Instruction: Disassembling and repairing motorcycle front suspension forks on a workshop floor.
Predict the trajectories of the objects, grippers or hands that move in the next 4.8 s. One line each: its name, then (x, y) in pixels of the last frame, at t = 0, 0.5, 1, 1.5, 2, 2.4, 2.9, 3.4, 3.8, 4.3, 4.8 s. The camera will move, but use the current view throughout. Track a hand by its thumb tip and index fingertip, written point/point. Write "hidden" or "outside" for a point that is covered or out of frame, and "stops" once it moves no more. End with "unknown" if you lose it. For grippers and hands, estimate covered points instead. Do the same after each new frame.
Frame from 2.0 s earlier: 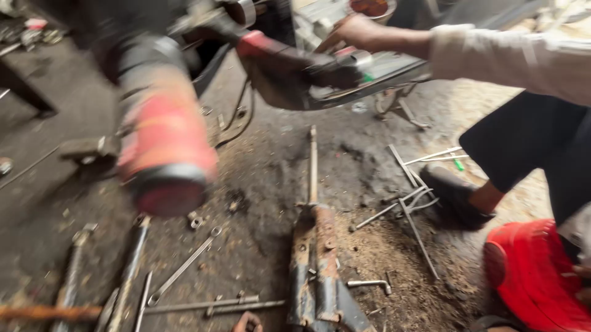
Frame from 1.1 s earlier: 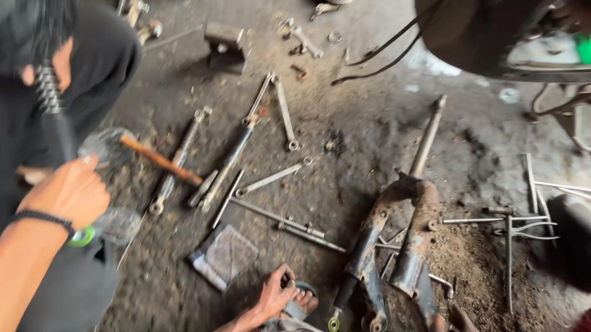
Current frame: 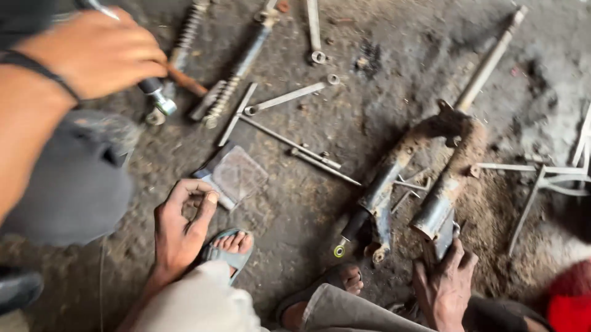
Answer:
long red cardboard box with open flap: hidden outside outside outside (314, 311) (347, 328) (348, 320) outside (348, 318) outside (383, 327)
left hand: (210, 193)/(208, 190) (284, 176)/(283, 156) (275, 168)/(270, 154) unknown
right hand: (416, 262)/(460, 237) (461, 319)/(505, 331) outside outside outside outside outside outside outside outside (512, 280)/(540, 268)

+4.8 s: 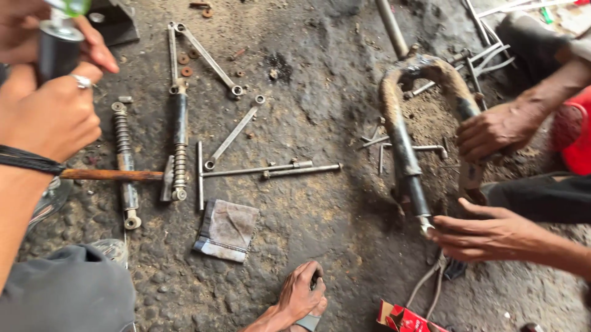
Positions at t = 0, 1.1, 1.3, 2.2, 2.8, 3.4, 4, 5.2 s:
left hand: (321, 281)/(317, 276) (215, 191)/(200, 176) (223, 194)/(206, 182) (272, 193)/(259, 168) (272, 195)/(260, 176) (261, 93)/(245, 91) (32, 83)/(58, 78) (398, 236)/(398, 238)
right hand: (481, 200)/(492, 177) (534, 245)/(522, 231) (511, 243)/(497, 231) (464, 236)/(444, 231) (466, 230)/(446, 223) (458, 217)/(442, 227) (459, 206)/(446, 211) (498, 267)/(481, 242)

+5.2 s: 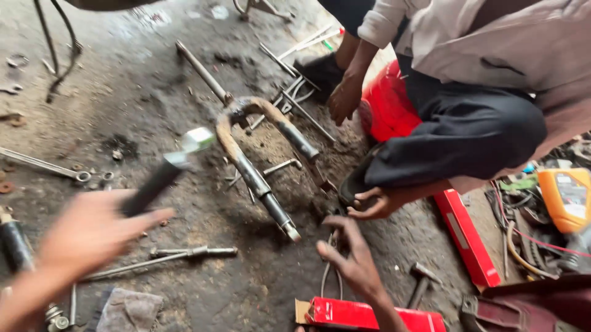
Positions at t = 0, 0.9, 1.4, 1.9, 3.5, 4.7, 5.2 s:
rusty motorcycle front fork: (248, 118) (234, 145) (190, 184) (174, 216) (184, 202) (184, 202) (219, 179)
new black shock absorber with green eye bushing: (148, 192) (252, 248) (130, 317) outside outside outside (331, 280)
left hand: (270, 252)/(276, 252) (273, 254)/(261, 258) outside outside outside (255, 288)/(235, 265) (324, 253)/(287, 247)
right hand: (328, 242)/(319, 224) (297, 201)/(303, 187) (237, 288)/(246, 267) (212, 328)/(233, 304) outside unknown

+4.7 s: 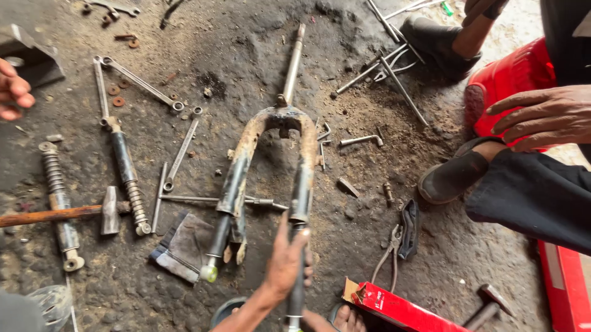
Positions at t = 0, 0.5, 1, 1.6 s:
rusty motorcycle front fork: (279, 129) (302, 124) (320, 134) (301, 126)
new black shock absorber with green eye bushing: (296, 272) (372, 253) (392, 249) (378, 235)
left hand: (309, 232)/(294, 206) (376, 227)/(340, 210) (373, 255)/(366, 243) (353, 246)/(354, 246)

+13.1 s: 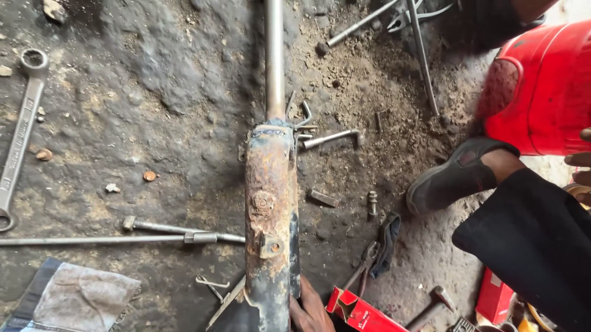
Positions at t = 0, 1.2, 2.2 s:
rusty motorcycle front fork: (271, 212) (307, 174) (300, 175)
right hand: (287, 288)/(287, 267) (314, 191)/(307, 174) (307, 196)/(315, 171)

